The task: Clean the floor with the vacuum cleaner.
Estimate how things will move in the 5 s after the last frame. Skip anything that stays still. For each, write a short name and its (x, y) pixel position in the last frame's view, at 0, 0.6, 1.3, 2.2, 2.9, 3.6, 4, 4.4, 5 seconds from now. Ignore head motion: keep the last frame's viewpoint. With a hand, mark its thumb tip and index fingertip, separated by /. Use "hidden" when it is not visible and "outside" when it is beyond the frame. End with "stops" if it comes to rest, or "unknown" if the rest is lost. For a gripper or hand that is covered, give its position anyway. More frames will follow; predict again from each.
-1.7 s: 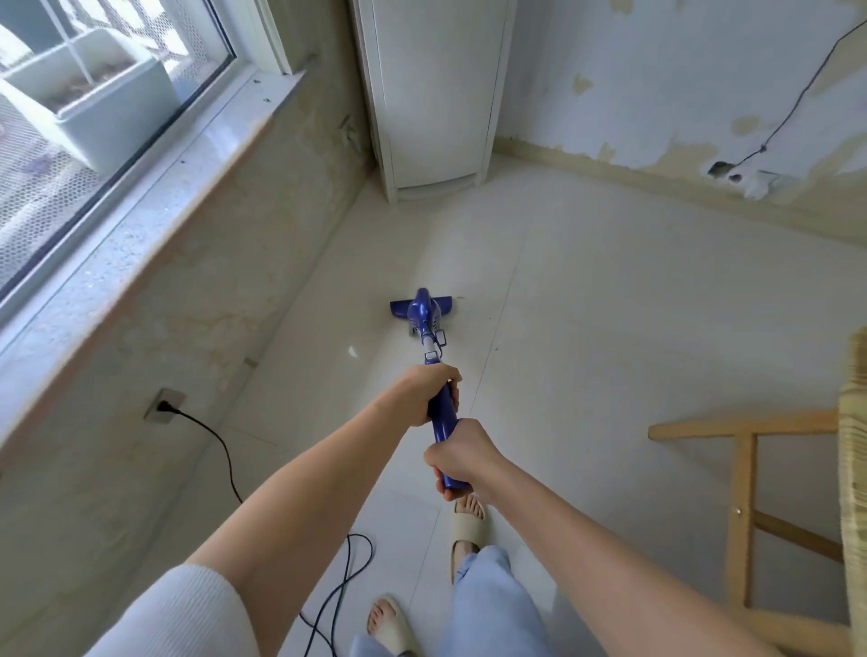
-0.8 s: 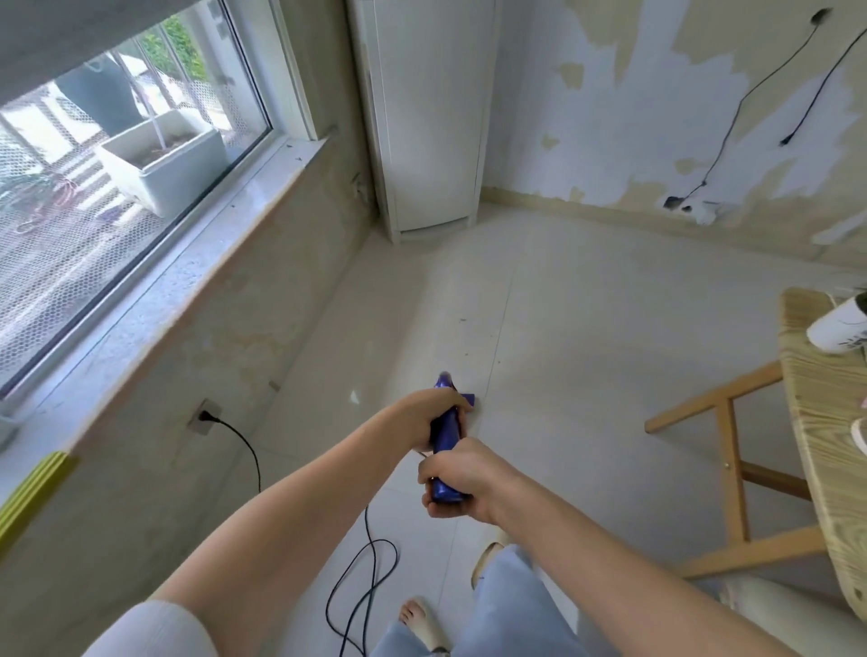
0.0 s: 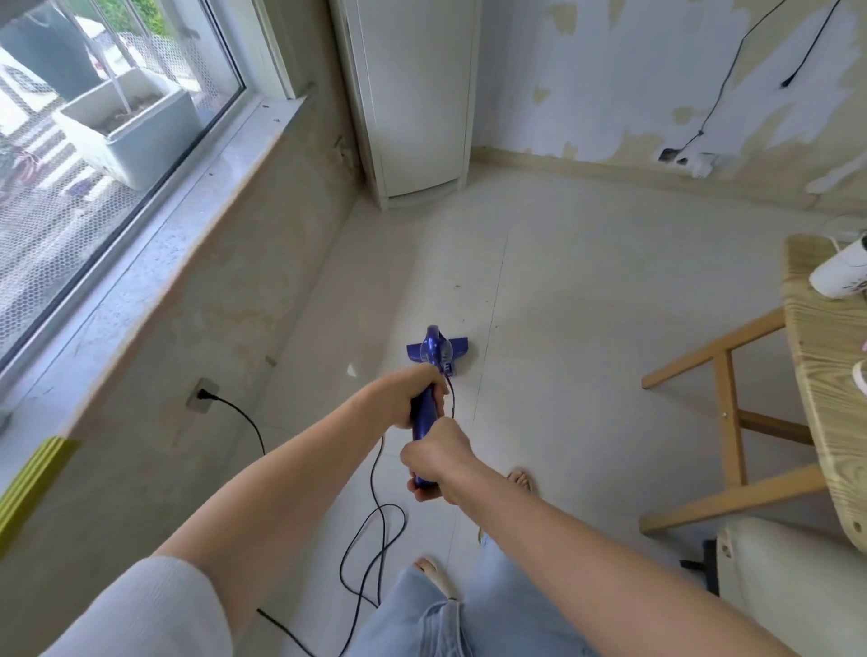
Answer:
blue corded stick vacuum cleaner: (433, 362) (453, 285) (484, 214) (489, 195) (507, 238) (483, 400) (545, 422) (589, 406) (562, 286)
left hand: (442, 399)/(438, 392) (452, 321)/(450, 316) (492, 250)/(495, 244) (502, 219)/(503, 213) (529, 262)/(529, 258) (500, 402)/(498, 394) (563, 421)/(562, 418) (603, 403)/(598, 401) (586, 315)/(578, 316)
right hand: (414, 458)/(416, 444) (415, 361)/(415, 348) (488, 273)/(484, 269) (499, 250)/(496, 248) (519, 302)/(519, 300) (453, 449)/(456, 438) (520, 466)/(525, 449) (572, 455)/(577, 448) (562, 354)/(563, 351)

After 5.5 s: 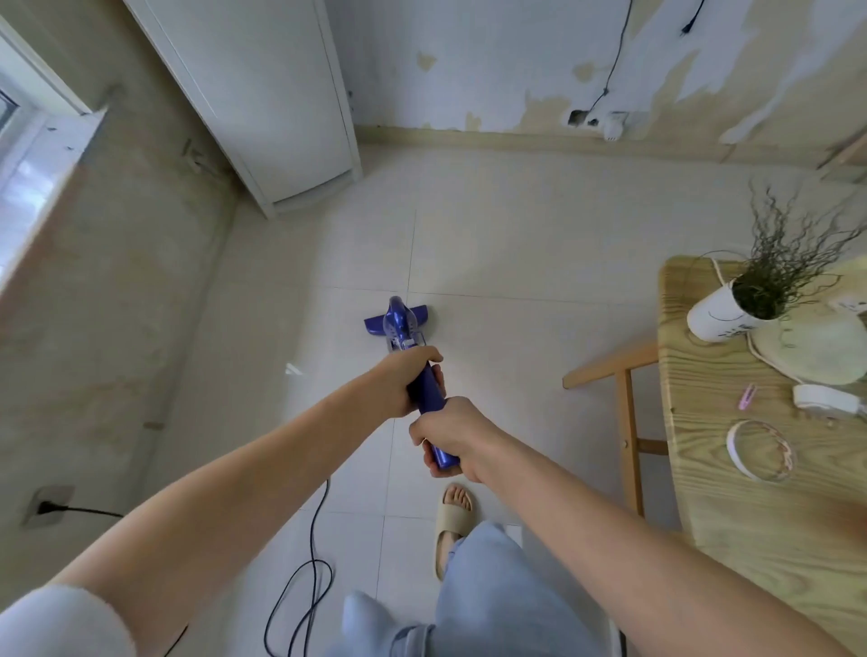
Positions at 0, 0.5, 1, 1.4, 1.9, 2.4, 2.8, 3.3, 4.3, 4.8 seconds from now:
blue corded stick vacuum cleaner: (406, 341) (411, 315) (408, 356) (399, 485) (440, 575) (380, 397) (389, 272) (358, 185) (352, 181) (443, 261)
left hand: (444, 365)/(438, 365) (445, 338)/(440, 340) (436, 380)/(430, 385) (441, 500)/(434, 498) (463, 543)/(455, 521) (404, 416)/(398, 424) (414, 291)/(409, 295) (388, 212)/(380, 211) (382, 207)/(375, 204) (443, 261)/(441, 246)
right hand: (419, 441)/(416, 424) (423, 408)/(423, 395) (405, 453)/(418, 440) (408, 614)/(412, 581) outside/(431, 637) (370, 500)/(371, 480) (395, 353)/(393, 340) (365, 255)/(368, 254) (358, 254)/(358, 248) (449, 299)/(450, 292)

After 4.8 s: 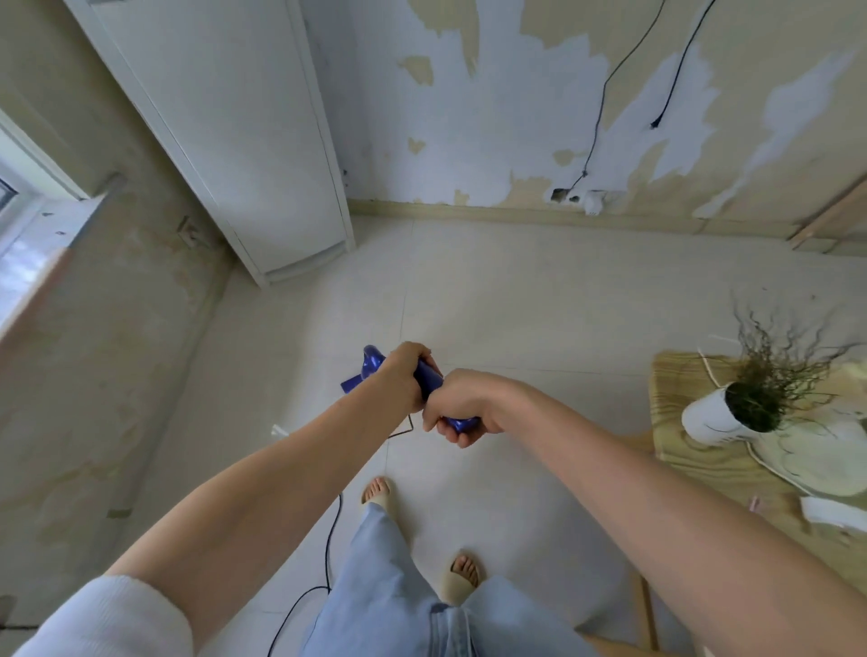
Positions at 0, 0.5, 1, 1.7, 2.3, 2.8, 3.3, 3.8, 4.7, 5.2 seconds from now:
blue corded stick vacuum cleaner: (425, 377) (435, 373) (339, 288) (310, 255) (359, 310) (359, 405) (260, 386) (286, 346) (395, 193) (401, 180)
left hand: (427, 370)/(424, 359) (436, 368)/(433, 361) (375, 307)/(374, 302) (343, 272)/(340, 276) (407, 317)/(404, 319) (383, 396)/(376, 392) (298, 379)/(288, 382) (314, 345)/(306, 342) (413, 213)/(409, 214) (419, 201)/(415, 202)
right hand: (432, 423)/(432, 417) (448, 418)/(447, 412) (375, 350)/(374, 346) (334, 310)/(339, 306) (407, 364)/(410, 357) (335, 455)/(339, 445) (209, 435)/(216, 417) (248, 387)/(253, 374) (392, 245)/(392, 245) (401, 228)/(402, 227)

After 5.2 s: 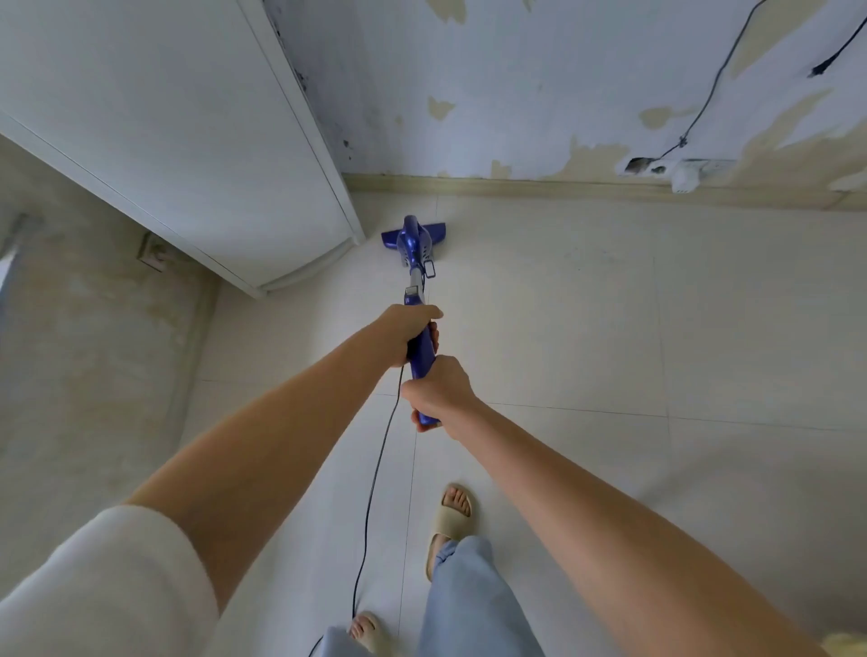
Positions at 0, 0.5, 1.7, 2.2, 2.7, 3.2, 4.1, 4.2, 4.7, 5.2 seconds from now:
blue corded stick vacuum cleaner: (413, 293) (433, 326) outside (418, 592) (502, 338) (527, 322) outside outside (451, 640) (499, 583)
left hand: (443, 322)/(436, 326) (470, 355)/(460, 358) outside (436, 622)/(430, 631) (519, 379)/(515, 379) (560, 364)/(550, 359) outside outside (490, 631)/(483, 628) (541, 566)/(531, 569)
right hand: (414, 394)/(416, 380) (441, 433)/(445, 417) outside outside (484, 451)/(485, 431) (534, 429)/(531, 411) outside outside outside outside

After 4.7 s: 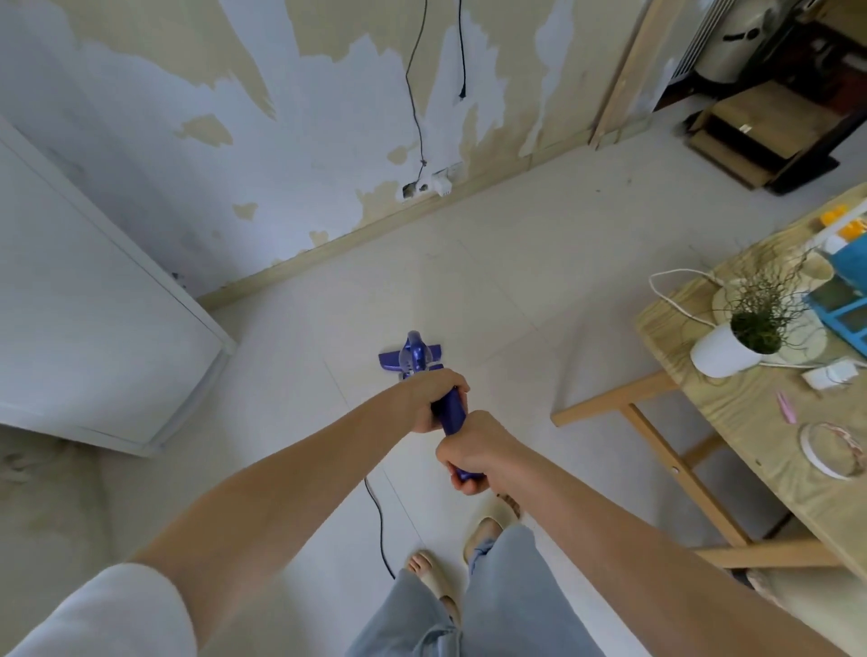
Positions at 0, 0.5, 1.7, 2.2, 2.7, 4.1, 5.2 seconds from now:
blue corded stick vacuum cleaner: (446, 404) (446, 348) (408, 177) (406, 204) (432, 284) (371, 177) (438, 254)
left hand: (468, 397)/(460, 391) (466, 340)/(459, 337) (432, 196)/(429, 191) (433, 227)/(429, 223) (448, 284)/(443, 279) (398, 195)/(394, 190) (452, 253)/(446, 243)
right hand: (456, 459)/(445, 450) (455, 398)/(449, 391) (436, 224)/(431, 222) (437, 255)/(431, 252) (443, 319)/(442, 310) (408, 217)/(401, 216) (462, 278)/(451, 279)

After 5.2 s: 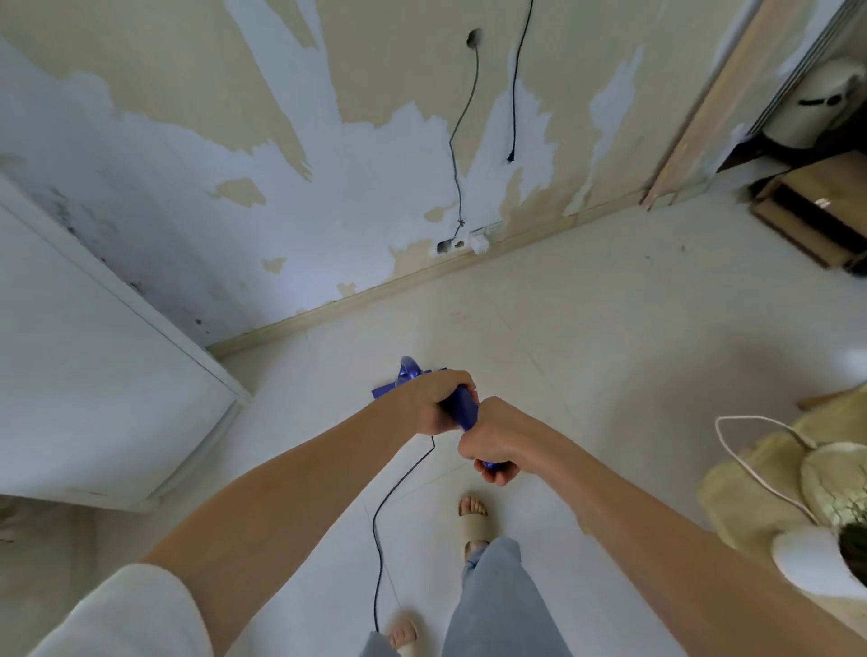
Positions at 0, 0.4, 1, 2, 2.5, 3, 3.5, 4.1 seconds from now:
blue corded stick vacuum cleaner: (457, 404) (385, 502) (429, 374) (474, 281) (461, 344) (399, 428) (447, 366) (500, 251)
left hand: (474, 395)/(468, 390) (418, 493)/(409, 493) (448, 406)/(442, 403) (496, 308)/(492, 305) (486, 378)/(483, 375) (430, 430)/(422, 430) (472, 369)/(466, 367) (519, 276)/(517, 271)
right hand: (482, 448)/(468, 441) (352, 567)/(352, 553) (407, 457)/(407, 442) (488, 343)/(483, 337) (472, 422)/(467, 412) (362, 472)/(366, 455) (427, 409)/(427, 399) (504, 308)/(501, 303)

